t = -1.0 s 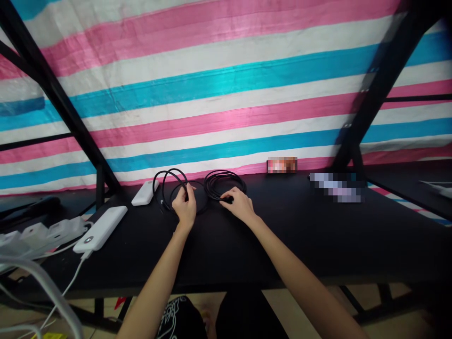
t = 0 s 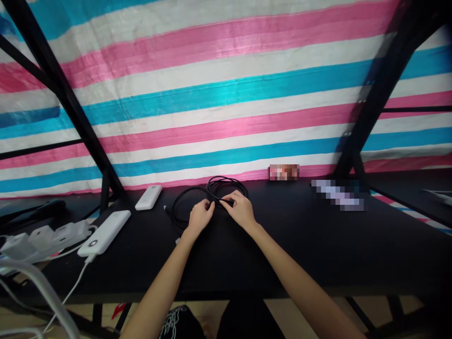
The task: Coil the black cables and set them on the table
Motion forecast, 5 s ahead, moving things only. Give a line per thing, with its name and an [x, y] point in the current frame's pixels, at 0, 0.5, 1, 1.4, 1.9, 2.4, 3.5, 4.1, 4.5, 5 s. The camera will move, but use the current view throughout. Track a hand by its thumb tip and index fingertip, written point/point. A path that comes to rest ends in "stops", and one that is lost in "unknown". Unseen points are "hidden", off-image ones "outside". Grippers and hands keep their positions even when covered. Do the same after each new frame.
black coiled cable: [191, 206] [189, 204] [189, 203] [190, 202] [191, 201] [178, 194] [195, 198] [198, 201] stops
left hand: [214, 201]/[213, 209] [211, 199]/[209, 204] [211, 199]/[209, 204] [211, 202]/[209, 203] [212, 199]/[209, 202] [194, 194]/[196, 196] [213, 198]/[212, 201] [218, 202]/[216, 213] stops
right hand: [223, 200]/[223, 200] [222, 202]/[221, 201] [221, 203]/[219, 202] [219, 208]/[217, 207] [219, 210]/[217, 208] [229, 194]/[226, 192] [227, 194]/[224, 193] [222, 200]/[220, 203] [222, 201]/[223, 211] [222, 200]/[224, 212]

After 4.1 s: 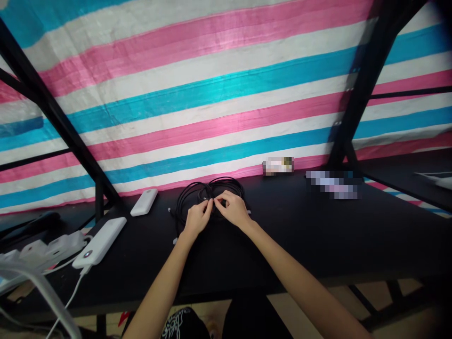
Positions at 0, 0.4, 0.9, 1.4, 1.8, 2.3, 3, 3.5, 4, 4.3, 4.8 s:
black coiled cable: [192, 202] [193, 205] [192, 205] [193, 206] [195, 205] [197, 205] [182, 191] [179, 192] [201, 198] [202, 201] [205, 211]
long black cable: [225, 194] [224, 195] [224, 194] [225, 194] [226, 194] [228, 192] [224, 182] [223, 193] stops
left hand: [212, 202]/[212, 213] [213, 203]/[214, 213] [214, 203]/[214, 214] [215, 205]/[213, 217] [216, 206]/[212, 217] [219, 210]/[210, 215] [196, 198]/[199, 201] [199, 199]/[202, 202] [217, 204]/[218, 204] [193, 195]/[188, 195] [187, 208]/[182, 203]
right hand: [217, 200]/[215, 203] [216, 200]/[218, 210] [216, 200]/[219, 211] [217, 201]/[218, 212] [218, 213]/[218, 215] [218, 214]/[219, 213] [226, 186]/[223, 189] [207, 215]/[207, 214] [208, 221]/[205, 214] [217, 203]/[213, 203] [222, 197]/[226, 193]

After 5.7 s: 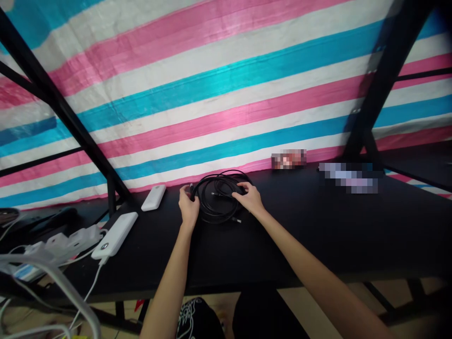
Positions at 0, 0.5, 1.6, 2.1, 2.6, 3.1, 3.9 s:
black coiled cable: [215, 199] [217, 199] [215, 189] [218, 194] [217, 191] [217, 189] [222, 193]
long black cable: [230, 191] [227, 192] [223, 185] [224, 190] [223, 188] [221, 187] [226, 190]
right hand: [234, 193]/[238, 186] [234, 194]/[235, 186] [229, 190]/[239, 172] [231, 187]/[238, 196] [231, 186]/[237, 199] [229, 189]/[230, 201] [238, 188]/[234, 194]

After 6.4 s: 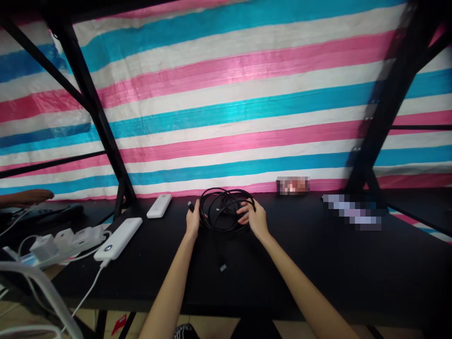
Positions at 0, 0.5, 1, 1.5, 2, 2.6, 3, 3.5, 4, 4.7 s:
black coiled cable: [222, 212] [220, 216] [221, 220] [209, 216] [191, 209] [194, 210] [184, 217] [164, 208] [117, 213] [178, 233]
long black cable: [229, 209] [227, 213] [226, 216] [221, 215] [217, 217] [217, 212] [217, 203] [222, 211] [257, 188] [264, 174]
right hand: [247, 200]/[243, 203] [234, 203]/[232, 210] [241, 197]/[239, 207] [234, 202]/[228, 205] [236, 210]/[236, 210] [230, 213]/[236, 231] [234, 209]/[232, 211] [243, 206]/[238, 201] [270, 193]/[266, 192] [288, 177]/[283, 175]

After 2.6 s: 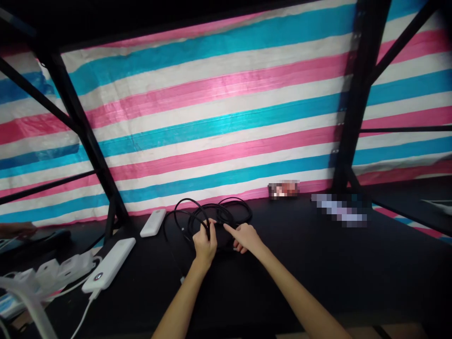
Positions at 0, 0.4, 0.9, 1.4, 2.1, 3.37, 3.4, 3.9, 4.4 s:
black coiled cable: [189, 224] [179, 233] [158, 226] [106, 236] [174, 250] [173, 241] stops
long black cable: [212, 224] [211, 215] [217, 223] [249, 197] [251, 184] [263, 248] [265, 249] [279, 276] [284, 258]
left hand: [210, 225]/[213, 222] [217, 235]/[219, 232] [156, 217]/[161, 218] [97, 224]/[110, 224] [203, 266]/[206, 253] [77, 239]/[76, 245] [72, 240]/[72, 246] [135, 274]/[159, 280] [196, 237]/[209, 246]
right hand: [225, 224]/[233, 242] [229, 220]/[227, 222] [236, 216]/[231, 212] [261, 201]/[258, 200] [273, 186]/[269, 184] [389, 226]/[378, 224] [394, 229]/[384, 225] [317, 234]/[309, 232] [305, 266]/[297, 263]

